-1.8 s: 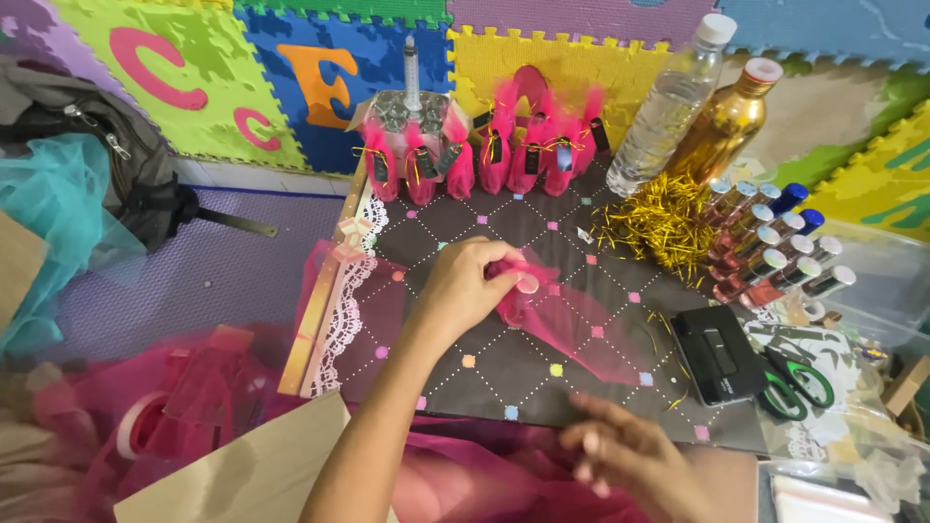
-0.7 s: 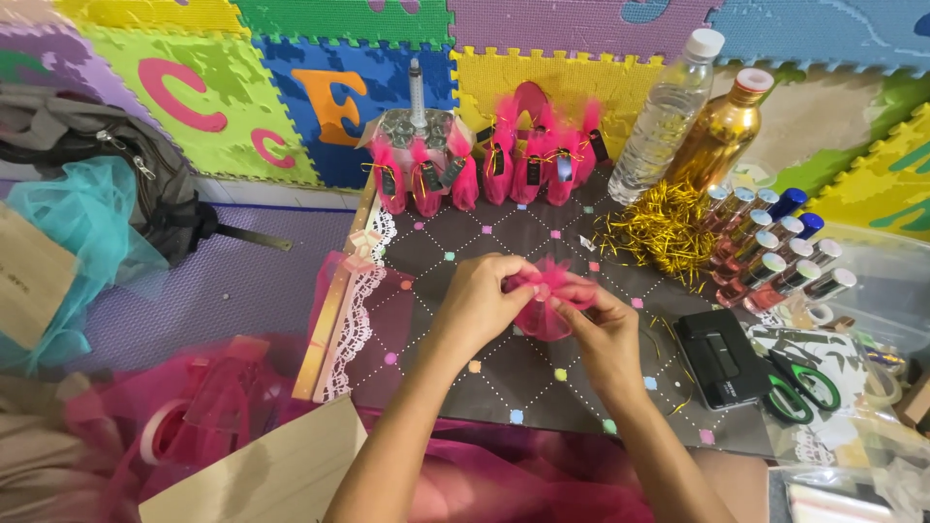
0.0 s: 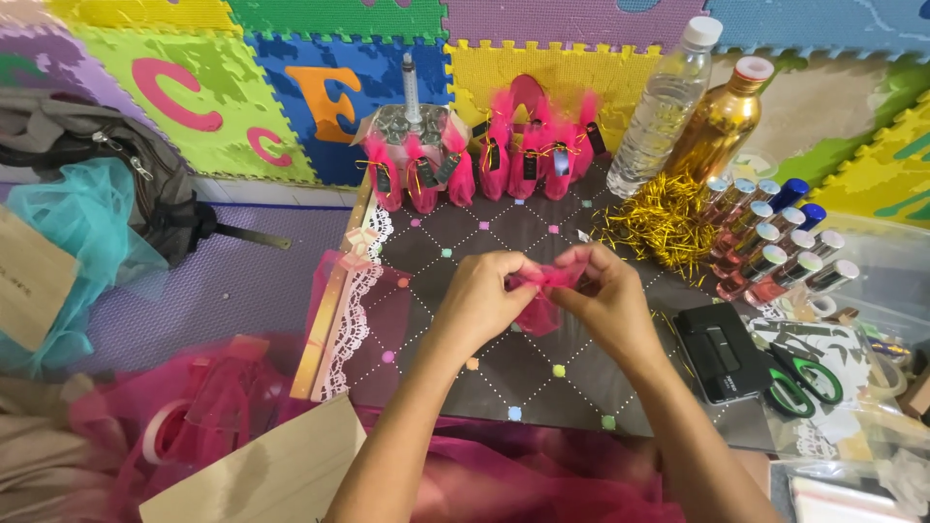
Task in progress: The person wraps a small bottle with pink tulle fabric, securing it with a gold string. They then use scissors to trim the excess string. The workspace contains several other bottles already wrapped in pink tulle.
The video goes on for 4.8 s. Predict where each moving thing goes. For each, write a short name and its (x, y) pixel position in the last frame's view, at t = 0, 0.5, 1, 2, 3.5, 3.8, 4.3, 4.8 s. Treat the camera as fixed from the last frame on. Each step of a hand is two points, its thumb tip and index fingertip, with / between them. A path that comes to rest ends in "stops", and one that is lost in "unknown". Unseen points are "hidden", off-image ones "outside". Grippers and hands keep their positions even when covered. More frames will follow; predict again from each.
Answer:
left hand: (530, 289)/(538, 281) (530, 288)/(541, 271) (553, 311)/(553, 274) (533, 291)/(535, 286) (534, 292)/(546, 288) (535, 292)/(540, 282) (528, 302)/(540, 281) (534, 306)/(538, 274)
right hand: (545, 297)/(557, 268) (546, 293)/(553, 265) (556, 287)/(554, 262) (551, 290)/(551, 264) (558, 305)/(557, 287) (552, 298)/(553, 287) (552, 304)/(549, 291) (555, 307)/(550, 294)

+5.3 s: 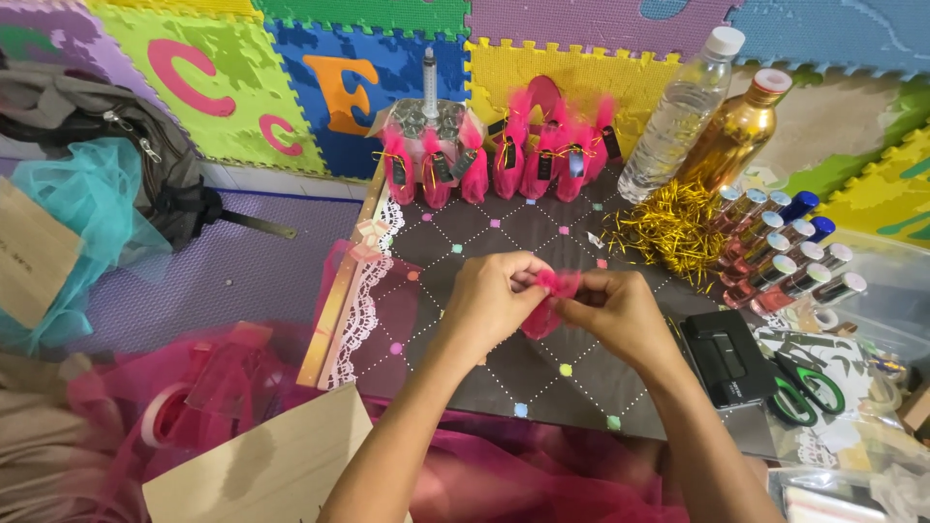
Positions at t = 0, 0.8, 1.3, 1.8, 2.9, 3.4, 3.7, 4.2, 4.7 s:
left hand: (542, 294)/(549, 278) (536, 313)/(544, 287) (542, 300)/(549, 286) (538, 297)/(549, 290) (566, 313)/(556, 306) (544, 300)/(539, 299) (542, 304)/(539, 302) (542, 299)/(549, 293) (547, 293)/(549, 301)
right hand: (561, 312)/(556, 299) (562, 310)/(556, 302) (565, 306)/(564, 294) (565, 306)/(558, 294) (570, 301)/(566, 283) (585, 287)/(579, 281) (558, 310)/(557, 297) (571, 313)/(563, 300) (551, 320)/(561, 291)

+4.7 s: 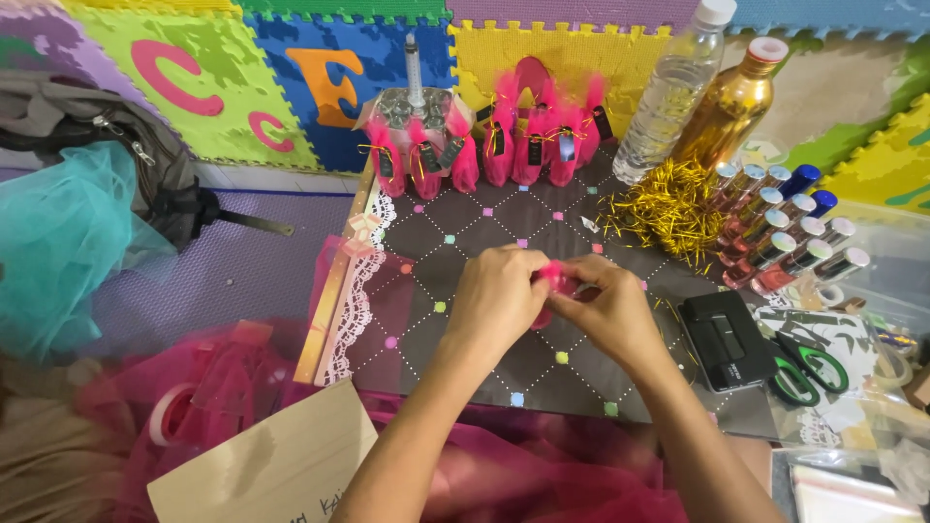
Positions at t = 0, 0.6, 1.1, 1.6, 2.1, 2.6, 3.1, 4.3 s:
left hand: (537, 277)/(540, 285) (539, 273)/(532, 289) (549, 266)/(538, 287) (551, 269)/(544, 290) (553, 282)/(546, 281) (535, 282)/(550, 266) (543, 268)/(557, 259) (540, 274)/(547, 264)
right hand: (544, 304)/(553, 274) (544, 298)/(549, 274) (559, 294)/(566, 282) (551, 299)/(555, 274) (557, 291)/(558, 279) (564, 284)/(563, 274) stops

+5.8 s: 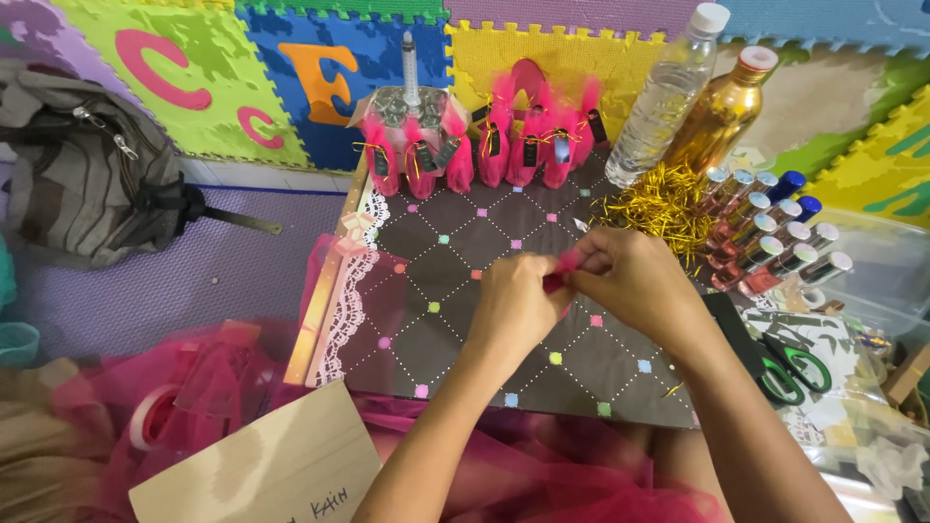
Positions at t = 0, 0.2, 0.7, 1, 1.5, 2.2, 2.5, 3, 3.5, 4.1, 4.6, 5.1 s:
small bottle in pink tulle: (559, 286) (562, 290) (565, 297) (565, 296) (559, 304) (561, 304) (560, 304) (558, 307) (561, 305) stops
left hand: (568, 283)/(566, 279) (563, 285)/(567, 288) (569, 287)/(568, 283) (574, 285)/(563, 293) (568, 315)/(567, 303) (555, 284)/(558, 283) (545, 298)/(560, 280) (556, 286)/(561, 271) (555, 285)/(558, 278) (522, 282)/(535, 263) (547, 304)/(552, 294) (545, 303)/(561, 280)
right hand: (577, 288)/(574, 274) (579, 285)/(573, 271) (582, 299)/(580, 287) (566, 300)/(577, 290) (576, 299)/(578, 290) (573, 305)/(578, 292) (585, 296)/(578, 291) (579, 295)/(576, 288) (568, 305)/(572, 289) (579, 293)/(580, 299) (575, 294)/(580, 297) (581, 301)/(580, 289)

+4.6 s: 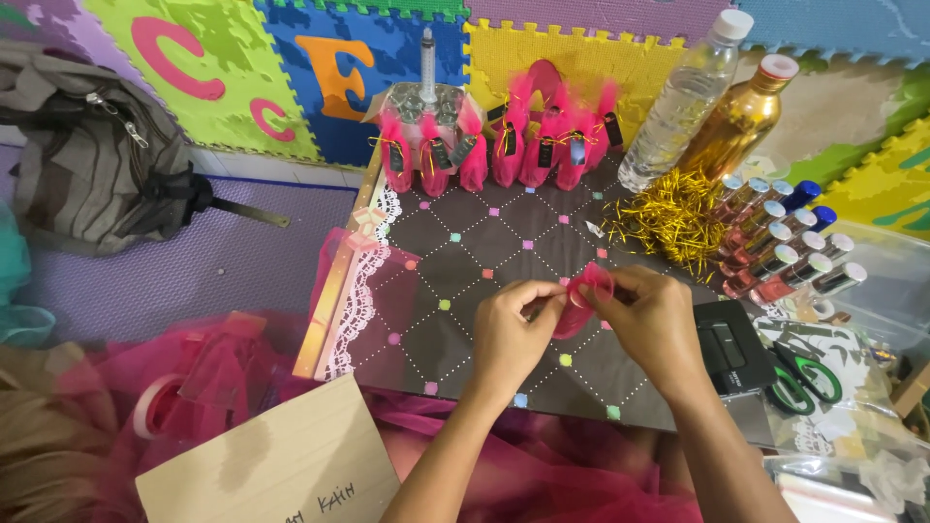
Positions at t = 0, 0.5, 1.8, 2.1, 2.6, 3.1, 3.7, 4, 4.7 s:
left hand: (559, 302)/(565, 292) (557, 301)/(573, 279) (563, 300)/(569, 284) (562, 301)/(565, 289) (562, 297)/(557, 289) (565, 293)/(568, 287) (587, 310)/(582, 283) (586, 304)/(584, 286) (592, 301)/(593, 286)

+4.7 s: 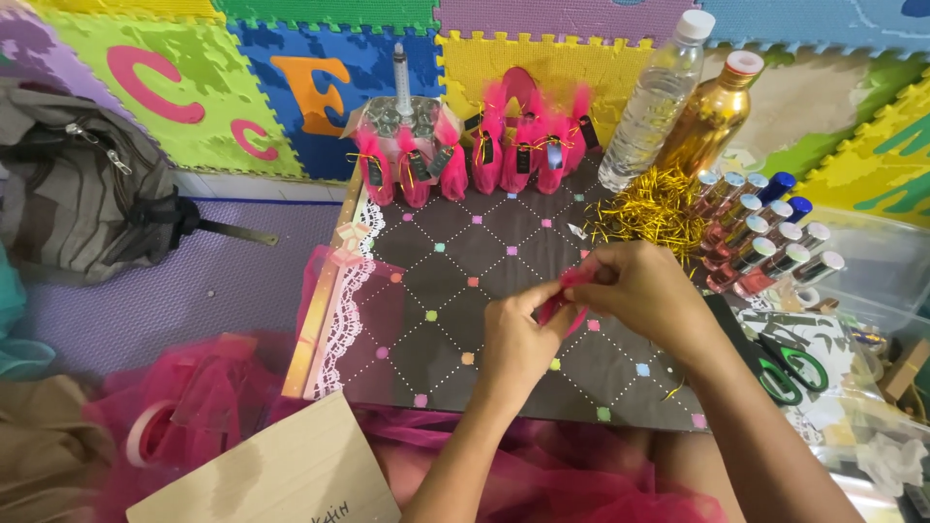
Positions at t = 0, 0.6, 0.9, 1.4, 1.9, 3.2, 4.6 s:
gold twist tie: hidden hidden hidden hidden hidden (628, 329) (598, 275)
left hand: (573, 307)/(573, 292) (583, 307)/(582, 305) (578, 313)/(582, 305) (592, 315)/(589, 290) (586, 308)/(590, 303) (578, 299)/(585, 291) (583, 290)/(591, 283)
right hand: (574, 301)/(580, 292) (586, 309)/(594, 302) (620, 304)/(608, 288) (601, 309)/(595, 296) (637, 287)/(627, 272) (637, 339)/(642, 332) (599, 281)/(588, 274)

